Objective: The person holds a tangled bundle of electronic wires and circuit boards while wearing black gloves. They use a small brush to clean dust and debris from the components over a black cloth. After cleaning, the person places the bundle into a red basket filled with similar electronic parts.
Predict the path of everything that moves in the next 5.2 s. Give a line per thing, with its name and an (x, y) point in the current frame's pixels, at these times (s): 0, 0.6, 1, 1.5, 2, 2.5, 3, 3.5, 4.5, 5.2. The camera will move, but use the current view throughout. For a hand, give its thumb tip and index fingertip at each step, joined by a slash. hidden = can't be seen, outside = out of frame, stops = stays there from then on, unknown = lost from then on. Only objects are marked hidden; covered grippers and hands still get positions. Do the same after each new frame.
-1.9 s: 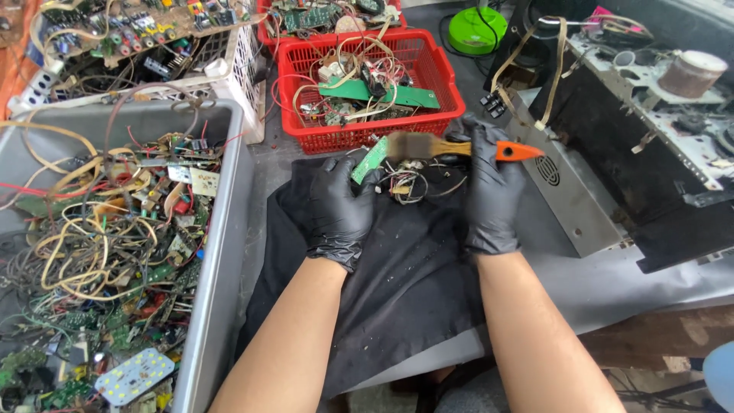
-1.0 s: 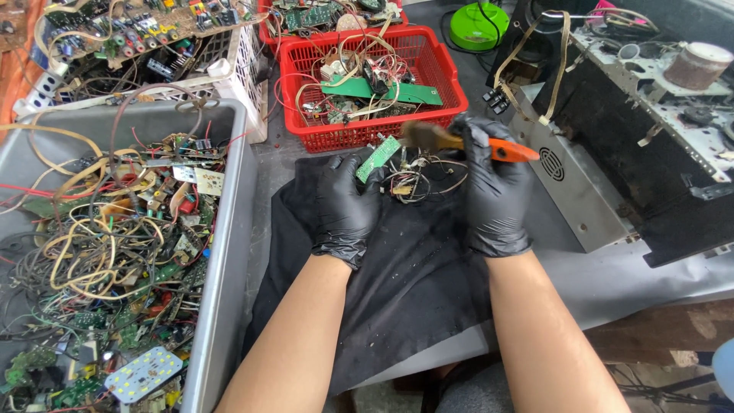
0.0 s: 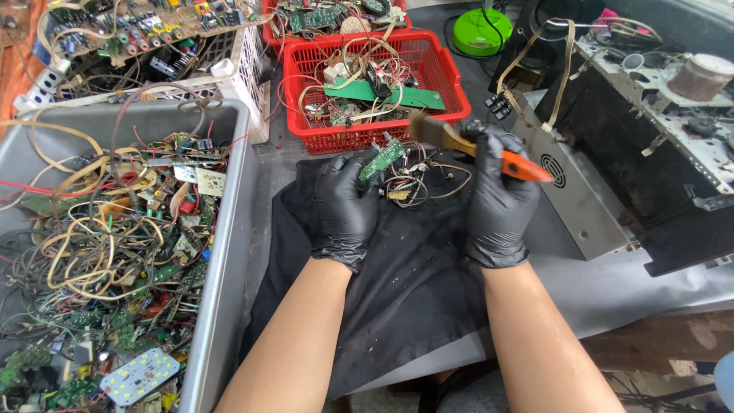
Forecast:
orange-handled paintbrush: (476, 149) (433, 177) (471, 151) (493, 154) (491, 162) (471, 169) (489, 167) (479, 148) (514, 144) (473, 153)
bundle of wires and small circuit boards: (401, 171) (397, 173) (394, 176) (400, 180) (401, 180) (398, 177) (388, 168) (379, 156) (377, 152) (364, 154)
left hand: (380, 174)/(378, 149) (378, 175)/(370, 155) (374, 172)/(364, 155) (396, 184)/(394, 154) (405, 196)/(400, 170) (391, 188)/(390, 180) (375, 168)/(378, 171) (367, 164)/(370, 160) (368, 165)/(368, 167) (357, 170)/(358, 161)
right hand: (484, 134)/(486, 132) (455, 153)/(460, 152) (483, 129)/(487, 128) (506, 137)/(509, 135) (498, 145)/(499, 144) (469, 141)/(478, 142) (490, 139)/(496, 140) (489, 126)/(491, 130) (544, 123)/(536, 127) (490, 130)/(493, 133)

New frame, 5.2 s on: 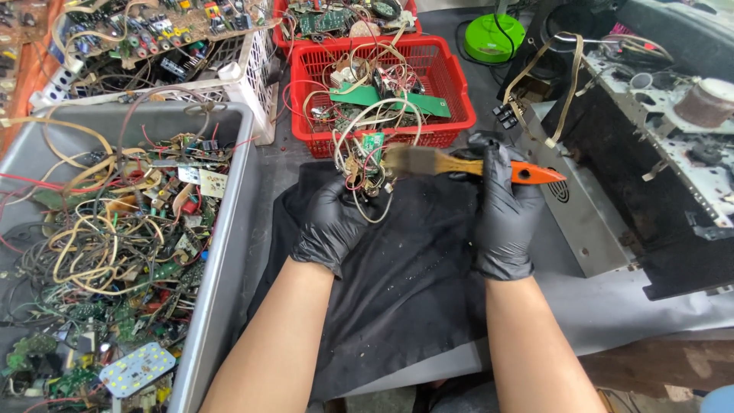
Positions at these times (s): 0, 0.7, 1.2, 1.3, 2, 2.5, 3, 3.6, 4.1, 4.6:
orange-handled paintbrush: (473, 166) (455, 178) (444, 181) (441, 180) (427, 184) (436, 182) (409, 193) (296, 182) (16, 88) (57, 114)
bundle of wires and small circuit boards: (369, 157) (345, 107) (265, 12) outside (357, 66) (357, 67) (345, 75) stops
left hand: (359, 175)/(361, 166) (331, 121)/(334, 114) (233, 42)/(247, 30) (256, 10)/(271, 5) (334, 52)/(330, 87) (356, 89)/(324, 64) (371, 204)/(358, 205) (16, 120)/(39, 144) (88, 244)/(97, 215) (57, 259)/(86, 273)
right hand: (491, 144)/(494, 147) (454, 169)/(458, 164) (448, 180)/(442, 169) (445, 183)/(441, 168) (426, 183)/(421, 171) (430, 173)/(431, 161) (391, 201)/(393, 182) (304, 176)/(293, 164) outside (15, 121)/(44, 109)

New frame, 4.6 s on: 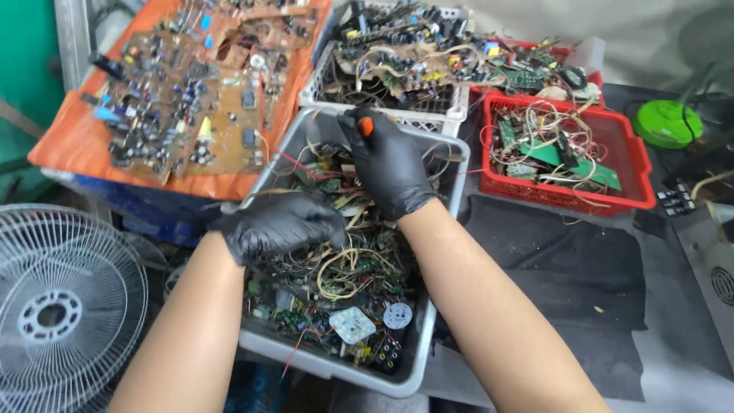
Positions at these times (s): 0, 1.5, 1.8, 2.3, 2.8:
orange-handled paintbrush: (360, 126) (388, 121) (387, 121) (378, 120) (356, 135)
green and brown circuit board with ribbon cable: hidden (342, 174) (342, 172) (344, 164) (335, 138)
left hand: (341, 228)/(347, 242) (339, 188)/(335, 166) (323, 180)/(333, 157) (339, 171)/(328, 148) (333, 143)/(323, 146)
right hand: (340, 127)/(349, 119) (385, 94)/(380, 103) (387, 95)/(381, 95) (382, 98)/(379, 94) (344, 127)/(336, 125)

